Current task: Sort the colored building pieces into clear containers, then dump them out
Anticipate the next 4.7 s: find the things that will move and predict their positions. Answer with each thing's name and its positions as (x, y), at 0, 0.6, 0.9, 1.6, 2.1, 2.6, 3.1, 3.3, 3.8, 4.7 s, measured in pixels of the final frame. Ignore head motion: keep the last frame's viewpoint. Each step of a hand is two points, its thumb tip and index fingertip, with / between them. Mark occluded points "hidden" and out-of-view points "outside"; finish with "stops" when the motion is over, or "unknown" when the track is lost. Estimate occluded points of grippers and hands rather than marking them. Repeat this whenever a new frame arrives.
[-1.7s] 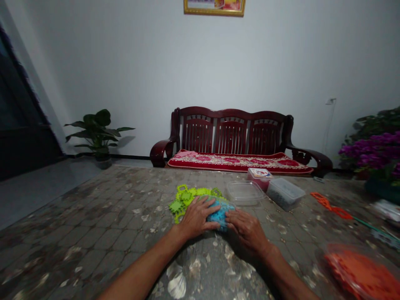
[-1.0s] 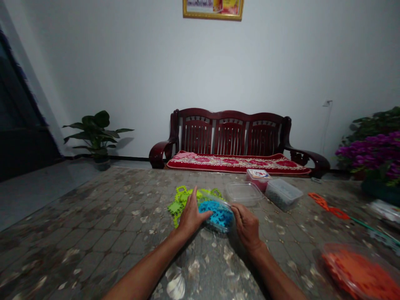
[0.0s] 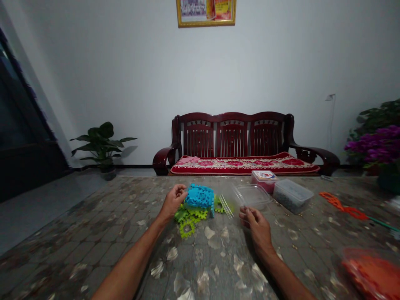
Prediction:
clear plastic clamshell container: (202, 198) (203, 193) (201, 184) (231, 223) (232, 228) (239, 229) (241, 229) (242, 230) (259, 230) (365, 251)
clear plastic clamshell container: (373, 275) (373, 275) (373, 275) (373, 275) (373, 275) (373, 275) (373, 275) (373, 275) (373, 275) (364, 285)
bunch of blue building pieces: (200, 197) (207, 205) stops
bunch of orange building pieces: (374, 277) (374, 277) (374, 277) (374, 277) (374, 277) (374, 277) (374, 277) (374, 277) (374, 277) (365, 285)
left hand: (188, 193)/(185, 190) (188, 200)/(186, 199) (185, 190)/(180, 189) (208, 205)/(204, 212) (214, 209)/(208, 213) (222, 210)/(216, 217) (224, 212)/(219, 217) (224, 210)/(219, 216) (230, 222)/(222, 219) (268, 245)/(259, 237)
right hand: (246, 208)/(243, 209) (244, 211)/(243, 209) (254, 208)/(252, 204) (255, 231)/(242, 225) (256, 236)/(243, 228) (255, 227)/(245, 220) (256, 223)/(248, 209) (255, 223)/(247, 208) (305, 241)/(300, 229) (320, 280)/(299, 259)

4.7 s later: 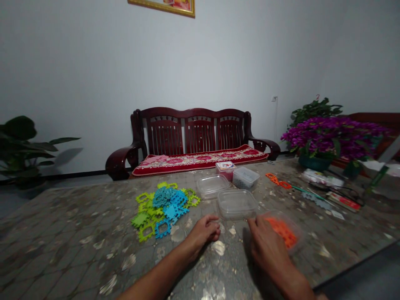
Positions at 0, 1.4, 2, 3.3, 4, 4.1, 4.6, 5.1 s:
clear plastic clamshell container: (279, 233) (180, 234) (182, 229) (184, 225) (178, 222) (178, 221) (179, 220) (182, 221)
clear plastic clamshell container: (213, 186) (213, 186) (213, 186) (279, 196) (275, 198) stops
bunch of orange building pieces: (281, 233) (179, 234) (181, 230) (184, 225) (179, 222) (179, 221) (180, 220) (183, 218)
left hand: (223, 225)/(218, 220) (174, 253)/(179, 223) (175, 245)/(176, 223) (178, 237)/(175, 212) (180, 233)/(183, 216) (181, 233)/(183, 216) (175, 226)/(174, 208) (167, 217)/(164, 204)
right hand: (259, 240)/(248, 228) (238, 202)/(230, 193) (218, 193)/(215, 194) (259, 209)/(257, 214) (200, 235)/(191, 226) (199, 233)/(191, 224) (196, 213)/(192, 215) (210, 189)/(205, 191)

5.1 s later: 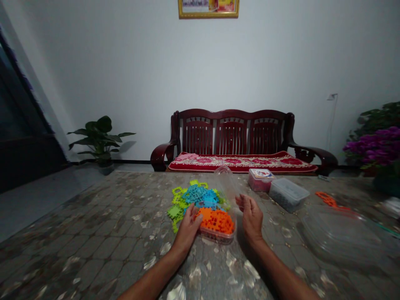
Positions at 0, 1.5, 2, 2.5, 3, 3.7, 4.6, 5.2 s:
clear plastic clamshell container: (216, 225) (183, 181) (188, 180) (184, 169) (222, 199) (230, 204) (302, 194) (339, 214)
bunch of orange building pieces: (216, 222) (196, 203) (203, 203) (198, 205) stops
left hand: (198, 215)/(196, 202) (178, 172)/(180, 167) (187, 176)/(191, 166) (176, 168)/(177, 158) unknown
right hand: (245, 197)/(239, 197) (244, 201)/(241, 204) (248, 200)/(244, 203) (247, 199)/(246, 202) (246, 214)/(239, 210) (239, 218)/(234, 210) (319, 207)/(308, 201) (367, 237)/(349, 215)

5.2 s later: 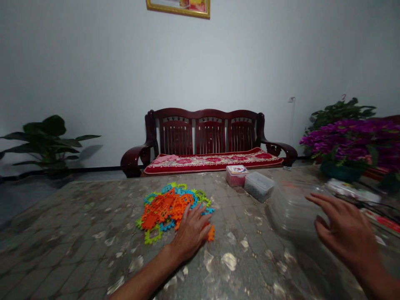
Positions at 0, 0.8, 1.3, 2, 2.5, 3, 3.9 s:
small hinged box with picture label: (236, 175) (236, 175) (236, 175) (236, 175) (234, 174) (230, 176) (206, 190)
bunch of blue building pieces: (194, 203) (194, 203) (171, 191) (179, 201) (164, 201) (156, 200) (156, 201)
bunch of orange building pieces: (167, 210) (159, 216) (158, 218) (161, 220) (136, 217) (122, 222) (123, 223)
bunch of red building pieces: (236, 180) (236, 180) (236, 180) (236, 180) (232, 179) (228, 181) (205, 196)
bunch of lime green building pieces: (151, 228) (151, 228) (151, 228) (159, 207) (147, 200) stops
left hand: (207, 224)/(211, 215) (159, 214)/(165, 204) (165, 200)/(167, 195) (157, 205)/(168, 198) (195, 236)/(198, 214) (174, 224)/(182, 214) (193, 223)/(197, 220)
right hand: (313, 213)/(301, 198) (195, 239)/(197, 227) (205, 190)/(204, 197) (219, 184)/(215, 179) (235, 175)/(233, 173) (230, 177)/(227, 176) (214, 197)/(209, 183)

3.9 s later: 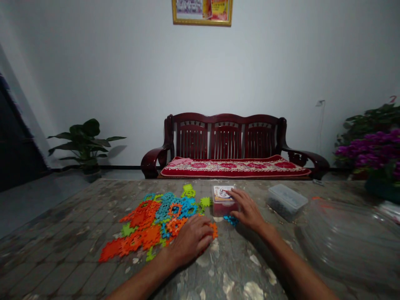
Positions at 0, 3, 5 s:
small hinged box with picture label: (224, 201) (219, 207) (209, 193)
bunch of red building pieces: (224, 208) (220, 208) (198, 227)
left hand: (210, 238)/(215, 234) (211, 183)/(213, 185) unknown
right hand: (233, 210)/(228, 193) (225, 191)/(219, 183) (214, 198)/(220, 176)

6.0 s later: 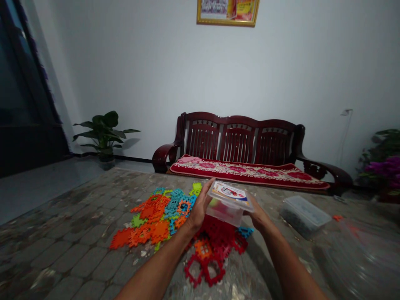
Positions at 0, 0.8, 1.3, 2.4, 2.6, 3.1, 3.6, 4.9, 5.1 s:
small hinged box with picture label: (226, 207) (246, 201) (252, 192) (264, 191) stops
lidded tub of gray pieces: (305, 217) (305, 217) (305, 217) (303, 217) (302, 218) (275, 224) (266, 223) stops
bunch of red building pieces: (217, 242) (228, 237) (215, 224) (212, 219) (212, 218) (206, 220) (195, 223) stops
left hand: (214, 194)/(217, 181) (224, 209)/(223, 196) (250, 275)/(249, 243) (225, 242)/(223, 211) (219, 240)/(215, 208) (221, 222)/(218, 206) (249, 235)/(261, 214) (253, 228)/(259, 221) (256, 230)/(259, 222)
right hand: (234, 195)/(231, 191) (266, 184)/(258, 191) (268, 190)/(273, 184) (284, 205)/(299, 196) (285, 208)/(296, 200) (261, 224)/(260, 194) (270, 237)/(263, 211) (275, 238)/(266, 224) (276, 238)/(266, 223)

